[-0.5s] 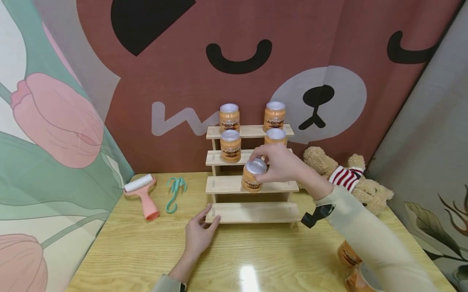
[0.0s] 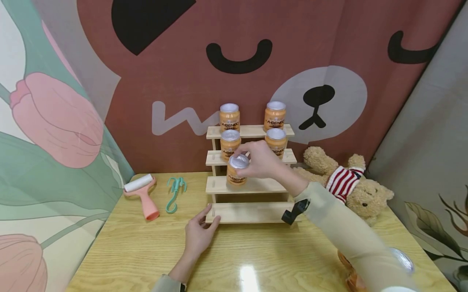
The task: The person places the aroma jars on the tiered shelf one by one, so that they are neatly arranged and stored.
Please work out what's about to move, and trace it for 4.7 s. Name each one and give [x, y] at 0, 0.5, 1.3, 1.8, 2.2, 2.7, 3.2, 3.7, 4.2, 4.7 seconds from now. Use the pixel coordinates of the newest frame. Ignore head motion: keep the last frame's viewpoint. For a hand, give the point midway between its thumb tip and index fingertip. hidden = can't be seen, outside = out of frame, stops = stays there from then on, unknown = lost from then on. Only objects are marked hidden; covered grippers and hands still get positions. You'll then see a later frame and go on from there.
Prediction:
orange aroma jar with silver lid: [344, 259] [344, 259] [344, 259] [344, 259] [344, 259] [344, 259] [344, 259] [344, 259] [358, 254] [353, 241]
right hand: [238, 166] [231, 168] [241, 161] [272, 156] [302, 162] [334, 184] [348, 212] [355, 232] [357, 242] [353, 227]

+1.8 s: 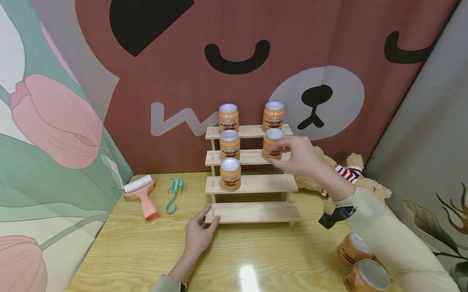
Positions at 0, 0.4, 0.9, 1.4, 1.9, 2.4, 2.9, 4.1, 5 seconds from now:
orange aroma jar with silver lid: [354, 249] [354, 249] [354, 249] [354, 249] [354, 249] [355, 249] [349, 236] [314, 186] [287, 173]
right hand: [271, 156] [301, 162] [332, 183] [347, 210] [353, 230] [356, 240] [352, 225] [317, 179] [288, 166]

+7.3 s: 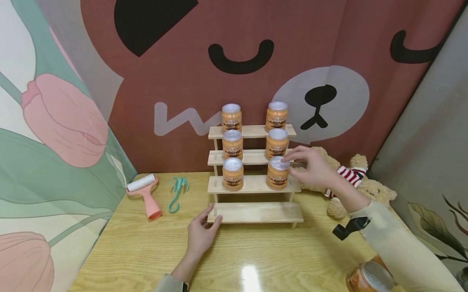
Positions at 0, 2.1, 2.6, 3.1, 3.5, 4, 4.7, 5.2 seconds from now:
orange aroma jar with silver lid: [369, 279] [369, 279] [368, 279] [360, 274] [344, 241] [320, 211] [285, 202] [256, 204]
right hand: [288, 166] [359, 256] [360, 267] [359, 269] [344, 239] [321, 208] [286, 197] [254, 200]

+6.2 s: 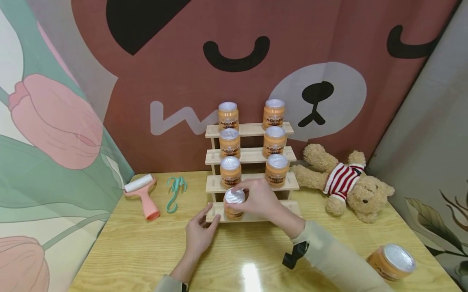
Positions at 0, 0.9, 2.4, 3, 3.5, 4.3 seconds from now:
orange aroma jar with silver lid: [391, 262] [391, 262] [391, 262] [391, 262] [391, 262] [377, 253]
right hand: [231, 199] [231, 200] [349, 188] [365, 209] [374, 235] [374, 248]

